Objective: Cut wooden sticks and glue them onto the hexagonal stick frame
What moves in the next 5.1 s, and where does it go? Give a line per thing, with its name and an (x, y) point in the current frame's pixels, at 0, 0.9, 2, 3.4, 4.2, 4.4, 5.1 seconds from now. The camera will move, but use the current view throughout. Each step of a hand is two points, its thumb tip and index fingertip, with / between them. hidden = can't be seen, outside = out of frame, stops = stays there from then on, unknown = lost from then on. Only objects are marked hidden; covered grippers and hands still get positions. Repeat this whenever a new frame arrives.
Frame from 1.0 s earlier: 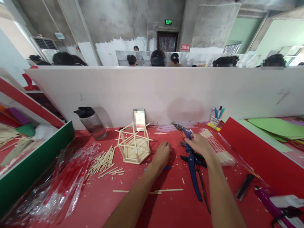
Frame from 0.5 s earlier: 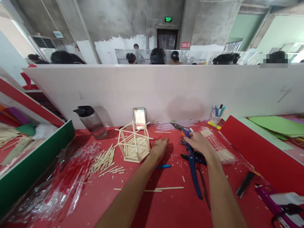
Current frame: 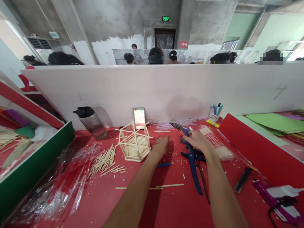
blue hot glue gun: (182, 129) (184, 129) (164, 139) (167, 140) stops
left hand: (170, 147)/(168, 142) (164, 158)/(167, 155) (89, 158)/(89, 166) (131, 142)/(132, 146) (176, 165)/(177, 149) (191, 155)/(191, 156) (87, 187)/(92, 185)
right hand: (184, 137)/(186, 140) (185, 137)/(186, 141) (165, 142)/(166, 140) (140, 153)/(141, 155) (180, 142)/(179, 143) (175, 141)/(173, 143) (192, 147)/(190, 147)

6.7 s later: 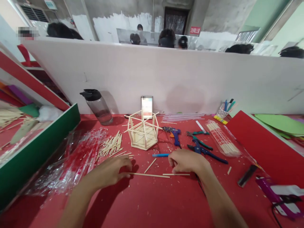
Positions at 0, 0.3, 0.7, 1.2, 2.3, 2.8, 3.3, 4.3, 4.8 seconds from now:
short wooden stick: (150, 166) (150, 166) (150, 166) hidden (148, 156) (151, 152) (149, 121) (143, 131) (141, 131)
medium wooden stick: (176, 174) (171, 172) (169, 158) (165, 163) hidden hidden (172, 159) stops
left hand: (130, 173)/(131, 174) (124, 169)/(125, 171) (128, 156)/(127, 160) (157, 161)/(157, 162) (142, 161)/(148, 162) (147, 153)/(151, 154) (145, 119)/(145, 122) (133, 118)/(137, 117) (131, 118)/(136, 116)
right hand: (177, 172)/(173, 168) (177, 171)/(175, 174) (171, 160)/(172, 162) (167, 163)/(167, 165) (153, 158)/(151, 159) (157, 153)/(153, 152) (154, 125)/(152, 127) (153, 135)/(145, 136) (149, 135)/(144, 134)

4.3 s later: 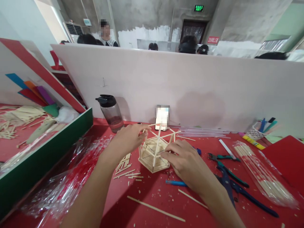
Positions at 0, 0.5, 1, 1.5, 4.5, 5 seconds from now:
light blue marker pen: (178, 184) (178, 184) (178, 184) (178, 184) (200, 169) (198, 138)
short wooden stick: (158, 151) (155, 151) (167, 154) (165, 154) hidden (170, 152)
left hand: (147, 133)/(150, 131) (145, 132)/(150, 130) (148, 154)/(154, 153) (146, 150)/(151, 156) outside/(144, 225) (165, 151)/(165, 152)
right hand: (170, 158)/(160, 158) (166, 158)/(159, 156) (181, 154)/(178, 157) (179, 154)/(177, 157) (198, 168)/(193, 168) (187, 142)/(184, 144)

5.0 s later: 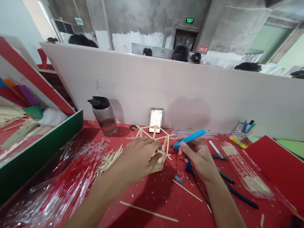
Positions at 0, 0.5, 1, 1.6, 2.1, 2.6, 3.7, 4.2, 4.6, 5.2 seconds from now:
dark blue long-handled cutter: (230, 189) (230, 189) (230, 189) (230, 189) (230, 189) (230, 189) (230, 189) (230, 189) (230, 189) (230, 198)
light blue marker pen: (190, 139) (187, 147) (185, 148) (186, 148) (187, 148) (201, 170) (184, 202) stops
left hand: (159, 152)/(159, 153) (161, 156)/(162, 159) (161, 154)/(161, 158) (160, 154)/(161, 158) (161, 156)/(161, 159) (163, 154)/(161, 153) (160, 157)/(159, 156) (160, 154)/(160, 155) (160, 147)/(158, 146) (156, 152)/(155, 151)
right hand: (180, 142)/(177, 144) (174, 148)/(176, 152) (172, 149)/(173, 154) (172, 150)/(173, 154) (173, 148)/(172, 152) (186, 165)/(181, 158) (202, 159)/(200, 160) (199, 165)/(197, 166) (215, 166)/(212, 166) (222, 189)/(225, 185)

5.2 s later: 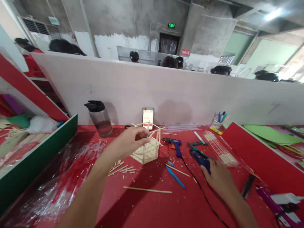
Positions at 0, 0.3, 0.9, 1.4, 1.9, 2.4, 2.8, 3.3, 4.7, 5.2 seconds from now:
dark blue long-handled cutter: (203, 161) (190, 158) (169, 154) (168, 155) (166, 156) (165, 156) (164, 157) (164, 157) (158, 175) (193, 155)
short wooden stick: (156, 141) (156, 141) (154, 142) (152, 143) (151, 143) (150, 144) (149, 144) (149, 145) (100, 158) (109, 150)
left hand: (151, 139)/(150, 140) (149, 145)/(153, 140) (151, 151)/(161, 144) (152, 154)/(160, 151) (153, 155)/(159, 154) (152, 155)/(158, 154) (151, 156)/(157, 153) (150, 156)/(157, 153) (99, 156)/(107, 152) (107, 150)/(108, 153)
right hand: (204, 165)/(207, 163) (195, 162)/(189, 154) (178, 160)/(172, 153) (175, 160)/(170, 156) (173, 160)/(168, 157) (172, 160)/(167, 158) (172, 160)/(167, 158) (170, 161)/(166, 159) (161, 180)/(166, 177) (192, 157)/(198, 155)

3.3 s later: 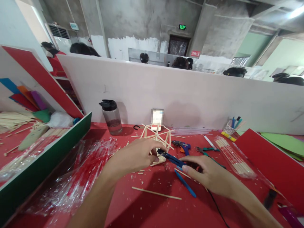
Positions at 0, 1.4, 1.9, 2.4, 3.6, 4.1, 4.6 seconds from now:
dark blue long-handled cutter: (178, 162) (168, 179) (203, 161) (216, 160) stops
short wooden stick: (161, 147) (111, 156) (119, 149) (142, 142) (165, 147) (166, 144) (162, 146)
left hand: (162, 159)/(168, 156) (111, 154)/(118, 151) (117, 149)/(118, 152) (138, 145)/(133, 152) (128, 141)/(124, 148) unknown
right hand: (182, 166)/(177, 163) (171, 185)/(175, 182) (202, 163)/(208, 162) (173, 148)/(169, 139) (171, 149)/(168, 149) (173, 144)/(170, 145) (168, 145)/(166, 148)

